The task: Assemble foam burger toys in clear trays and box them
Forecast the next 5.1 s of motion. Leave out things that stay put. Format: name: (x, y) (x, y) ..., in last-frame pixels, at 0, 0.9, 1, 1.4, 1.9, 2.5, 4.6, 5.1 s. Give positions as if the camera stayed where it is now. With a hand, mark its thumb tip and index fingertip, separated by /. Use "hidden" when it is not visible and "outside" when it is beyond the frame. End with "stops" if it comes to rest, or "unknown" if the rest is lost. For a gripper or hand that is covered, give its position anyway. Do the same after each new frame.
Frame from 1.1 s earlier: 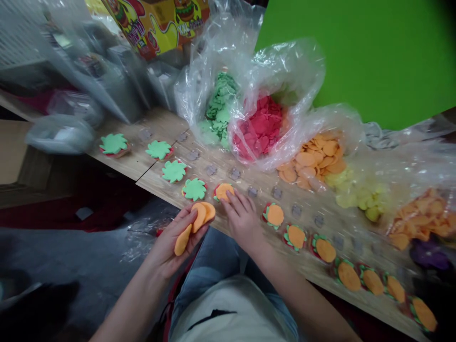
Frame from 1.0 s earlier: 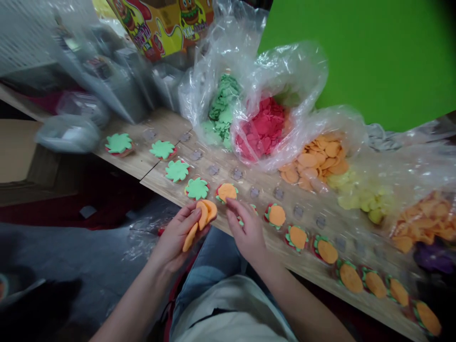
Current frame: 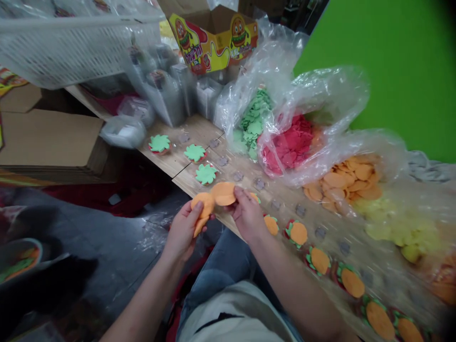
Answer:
orange foam bun disc: (204, 204) (212, 220) (213, 221) (206, 204) (209, 179) (206, 174) hidden (208, 172)
orange foam bun disc: (200, 225) (207, 236) (205, 234) (197, 225) (185, 215) (190, 203) hidden (196, 150)
left hand: (204, 202)/(206, 201) (217, 218)/(215, 196) (218, 219)/(217, 199) (207, 207)/(208, 199) (190, 196)/(191, 194) (192, 186)/(193, 175) unknown
right hand: (238, 187)/(232, 188) (227, 205)/(221, 197) (231, 207)/(224, 196) (230, 202)/(224, 195) (212, 174)/(212, 170) (213, 177)/(207, 167) outside unknown

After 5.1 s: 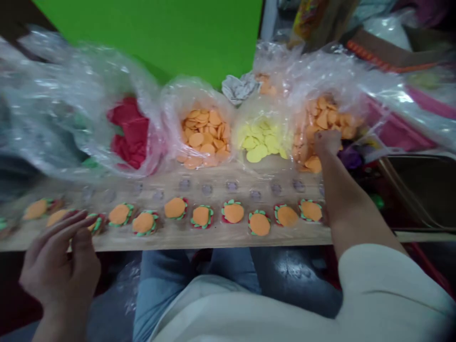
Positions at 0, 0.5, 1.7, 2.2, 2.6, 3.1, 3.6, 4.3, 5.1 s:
orange foam bun disc: hidden (184, 229) outside outside hidden hidden hidden outside hidden

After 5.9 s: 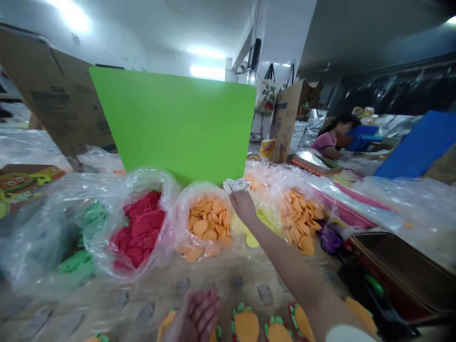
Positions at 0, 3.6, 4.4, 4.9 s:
white wiping cloth: (236, 186) outside outside (228, 180)
left hand: (198, 286)/(208, 283) outside outside (249, 187)/(237, 177)
right hand: (233, 199)/(232, 198) outside unknown

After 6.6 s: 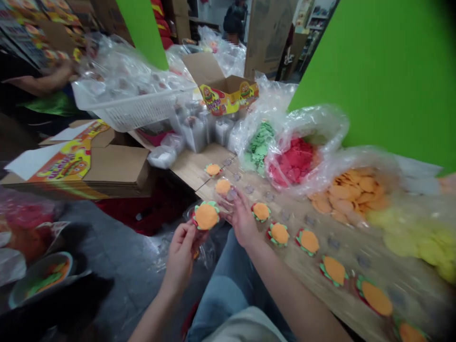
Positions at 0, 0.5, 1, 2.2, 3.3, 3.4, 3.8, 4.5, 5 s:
orange foam bun disc: (206, 216) (277, 262) (319, 288) (333, 298) (330, 277) (336, 276) (361, 317) outside outside
clear tray with foam burger: (206, 217) (276, 263) (318, 287) (333, 298) (330, 278) (336, 277) (360, 314) outside outside
left hand: (197, 226)/(195, 231) (243, 250)/(244, 235) (275, 260)/(272, 245) (281, 268)/(276, 256) (300, 263)/(280, 242) (289, 251)/(284, 243) (302, 271)/(297, 262) (291, 339)/(289, 340) (299, 339)/(300, 339)
right hand: (237, 198)/(234, 190) (268, 279)/(266, 240) (305, 253)/(299, 260) (312, 282)/(305, 287) (314, 267)/(303, 271) (324, 267)/(312, 272) (334, 293)/(327, 303) outside outside

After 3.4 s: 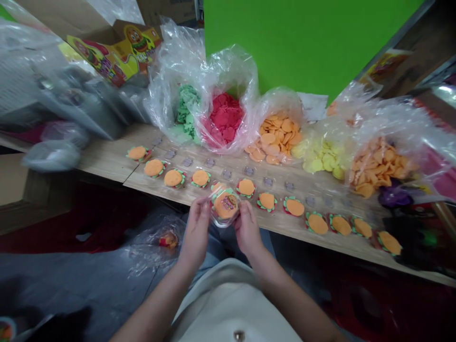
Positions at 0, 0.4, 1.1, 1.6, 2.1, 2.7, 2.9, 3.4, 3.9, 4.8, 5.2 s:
orange foam bun disc: (225, 205) (229, 227) (236, 279) (232, 282) (224, 270) (216, 285) (215, 288) (212, 291) (206, 298) (220, 290) (223, 297)
clear tray with foam burger: (225, 206) (229, 225) (236, 274) (232, 280) (224, 271) (216, 284) (215, 287) (212, 290) (206, 297) (219, 287) (222, 294)
left hand: (205, 203)/(207, 198) (218, 214)/(220, 208) (225, 266)/(226, 267) (233, 263)/(236, 262) (223, 255)/(226, 255) (211, 268)/(214, 270) (211, 268)/(214, 274) (216, 271)/(220, 274) (208, 282)/(210, 280) (215, 277)/(214, 269) (221, 283)/(222, 282)
right hand: (244, 203)/(239, 211) (246, 219)/(246, 228) (246, 265)/(248, 269) (241, 263)/(243, 269) (236, 261)/(238, 262) (231, 273)/(230, 274) (229, 276)/(228, 277) (222, 277)/(223, 278) (215, 286)/(215, 285) (226, 279)/(229, 279) (225, 293)/(226, 286)

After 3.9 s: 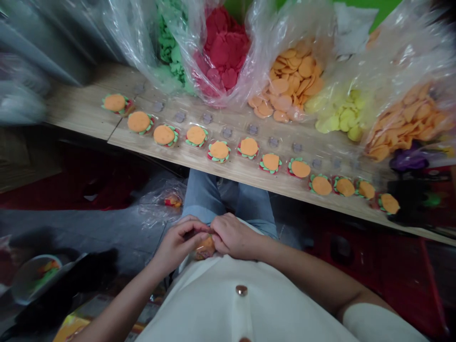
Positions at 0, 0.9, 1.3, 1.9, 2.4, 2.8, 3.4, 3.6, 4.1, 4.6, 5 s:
orange foam bun disc: (205, 247) (218, 241) (221, 246) (228, 237) (230, 243) (241, 201) (302, 176) (324, 173) (330, 170) (330, 171) (305, 159)
clear tray with foam burger: (205, 246) (218, 239) (221, 244) (228, 235) (230, 241) (240, 200) (301, 177) (323, 173) (329, 171) (330, 171) (304, 161)
left hand: (206, 235)/(209, 233) (214, 231)/(212, 224) (219, 236)/(220, 235) (224, 228)/(225, 222) (232, 230)/(236, 231) (224, 195)/(232, 188) (295, 158)/(296, 162) (310, 151)/(316, 160) (321, 154)/(325, 161) (322, 154)/(331, 162) (300, 153)/(303, 150)
right hand: (213, 237)/(213, 237) (225, 232)/(227, 232) (223, 243)/(225, 238) (236, 227)/(237, 227) (236, 237)/(238, 236) (252, 187)/(254, 194) unknown

